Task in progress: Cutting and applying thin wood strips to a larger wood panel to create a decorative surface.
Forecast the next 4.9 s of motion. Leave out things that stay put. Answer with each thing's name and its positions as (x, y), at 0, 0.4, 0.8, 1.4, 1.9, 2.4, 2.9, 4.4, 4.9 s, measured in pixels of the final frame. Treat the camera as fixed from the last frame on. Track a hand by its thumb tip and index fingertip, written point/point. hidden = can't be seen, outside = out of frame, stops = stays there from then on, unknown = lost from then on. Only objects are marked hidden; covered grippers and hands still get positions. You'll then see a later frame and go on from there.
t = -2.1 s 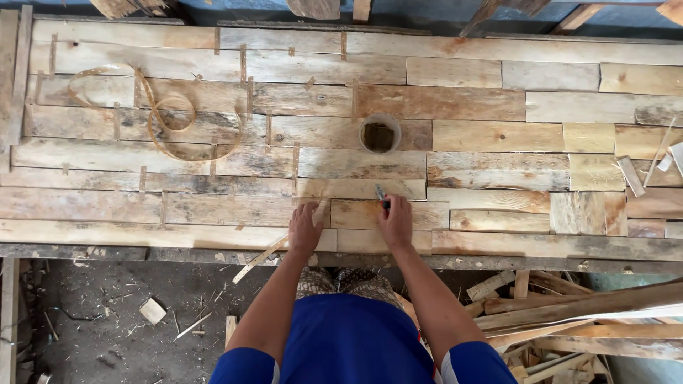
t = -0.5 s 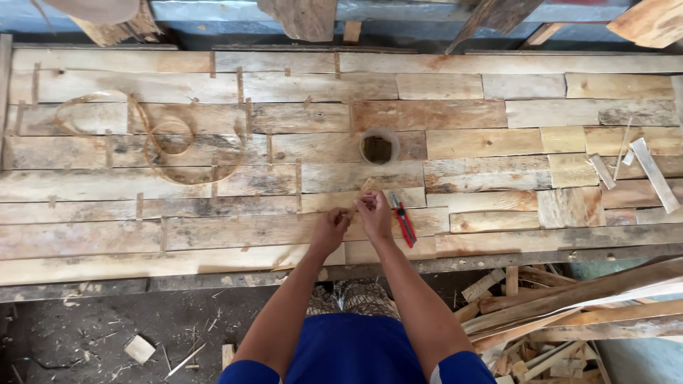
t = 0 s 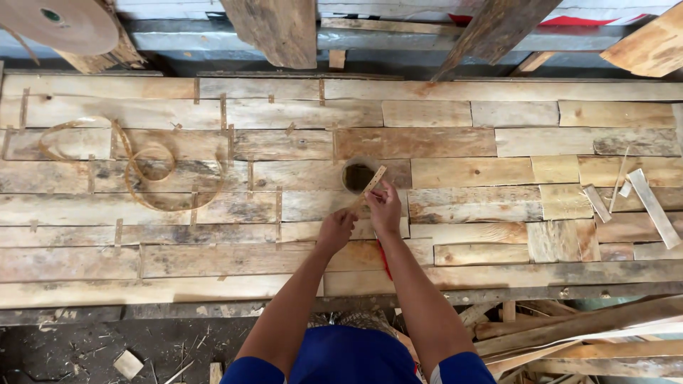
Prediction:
short brown gummed tape strip: (361, 196) (356, 178) (357, 176) (342, 195) (340, 201) (338, 204) (333, 227) (313, 281) (313, 279)
left hand: (353, 211)/(355, 220) (351, 186)/(353, 199) (354, 183)/(352, 200) (337, 199)/(338, 218) (332, 209)/(336, 225) (331, 216)/(335, 230) (321, 242)/(331, 249) (296, 273)/(306, 246) (296, 271)/(304, 245)
right hand: (367, 192)/(380, 178) (374, 168)/(391, 153) (351, 179)/(382, 164) (357, 172)/(377, 170) (373, 162)/(379, 163) (359, 169)/(363, 169) (351, 184)/(355, 185) (314, 249)/(317, 247) (312, 237)/(316, 235)

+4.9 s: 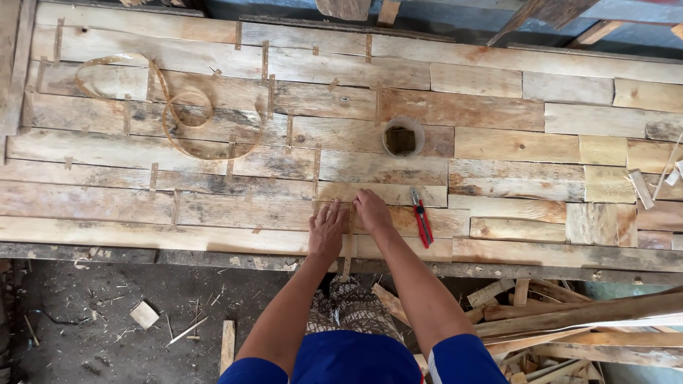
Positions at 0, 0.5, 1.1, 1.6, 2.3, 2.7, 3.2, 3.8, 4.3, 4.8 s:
right hand: (354, 201)/(358, 199) (354, 200)/(357, 200) (354, 200)/(357, 199) (353, 200)/(358, 198) (359, 199)/(360, 182) (359, 199)/(360, 182) (356, 199)/(361, 185) (362, 201)/(364, 185) (362, 199)/(369, 183) (363, 198)/(369, 184)

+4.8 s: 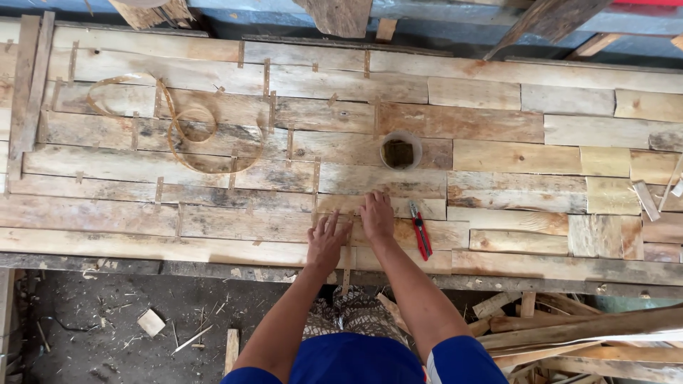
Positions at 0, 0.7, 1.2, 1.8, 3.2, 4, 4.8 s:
right hand: (360, 209)/(366, 195) (361, 213)/(365, 194) (360, 210)/(362, 192) (360, 212)/(362, 193) (350, 223)/(364, 192) (351, 229)/(364, 194) (349, 244)/(362, 199)

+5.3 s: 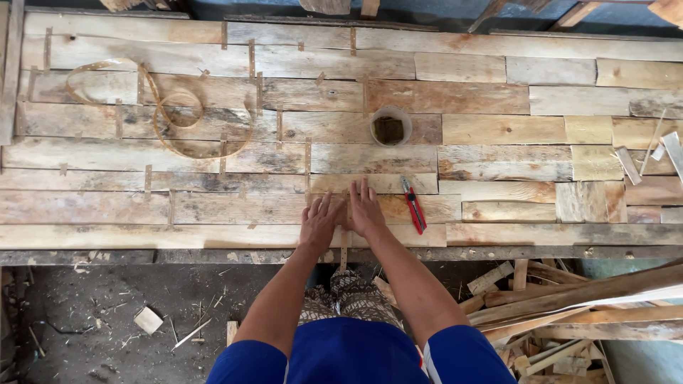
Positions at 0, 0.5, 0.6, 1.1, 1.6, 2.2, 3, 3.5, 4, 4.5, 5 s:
left hand: (333, 224)/(342, 200) (332, 223)/(343, 203) (333, 223)/(343, 204) (331, 224)/(342, 205) (331, 223)/(343, 203) (330, 223)/(342, 203) (332, 222)/(333, 214) (349, 255)/(333, 249) (345, 251)/(340, 252) (350, 249)/(346, 252) (347, 258)/(340, 257)
right hand: (342, 233)/(353, 180) (343, 229)/(354, 181) (344, 228)/(354, 181) (344, 197)/(364, 181) (343, 190)/(365, 177) (344, 184)/(367, 170) (354, 198)/(359, 198) (345, 227)/(355, 229) (344, 233)/(358, 234) stops

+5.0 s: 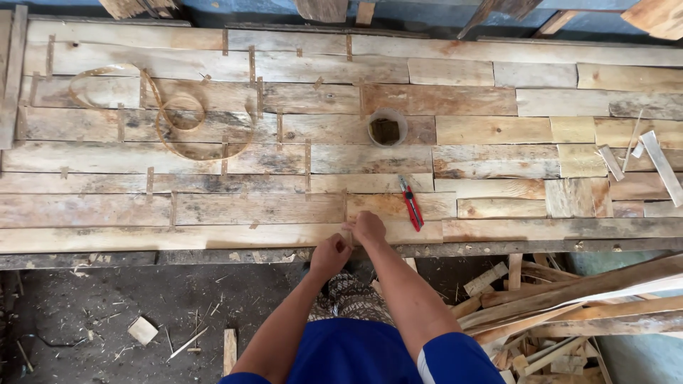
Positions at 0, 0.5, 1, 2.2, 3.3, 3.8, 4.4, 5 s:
red utility knife: (411, 204) (411, 204) (411, 204) (408, 194) (383, 179) (376, 173) hidden hidden
short brown gummed tape strip: (347, 235) (346, 248) (379, 192) (438, 144) stops
left hand: (350, 247)/(343, 247) (336, 226)/(334, 229) (370, 188)/(365, 180) (377, 192)/(372, 169) (373, 192)/(359, 168) (371, 194)/(359, 176) stops
right hand: (341, 227)/(358, 223) (353, 233)/(350, 232) (385, 191)/(382, 192) (403, 197)/(411, 185) (383, 184)/(384, 169) (382, 180)/(375, 158) (379, 171)/(360, 159) (379, 173)/(359, 162)

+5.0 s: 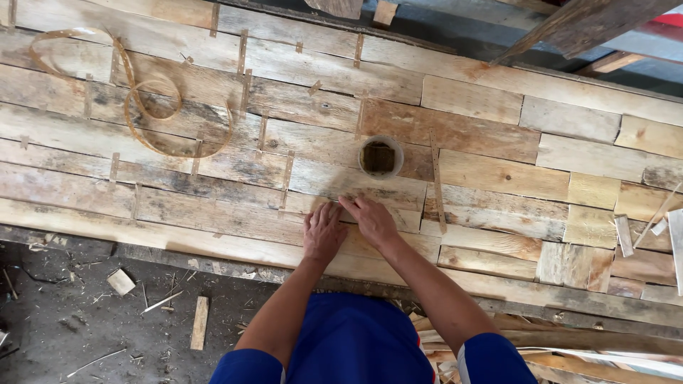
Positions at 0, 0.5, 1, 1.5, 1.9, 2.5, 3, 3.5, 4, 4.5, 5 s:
right hand: (362, 211)/(341, 195) (365, 215)/(344, 197) (371, 217)/(348, 198) (373, 219)/(351, 199) (371, 221)/(353, 201) (371, 219)/(353, 201) (372, 218)/(353, 201) (374, 218)/(354, 200) (379, 219)/(355, 200) stops

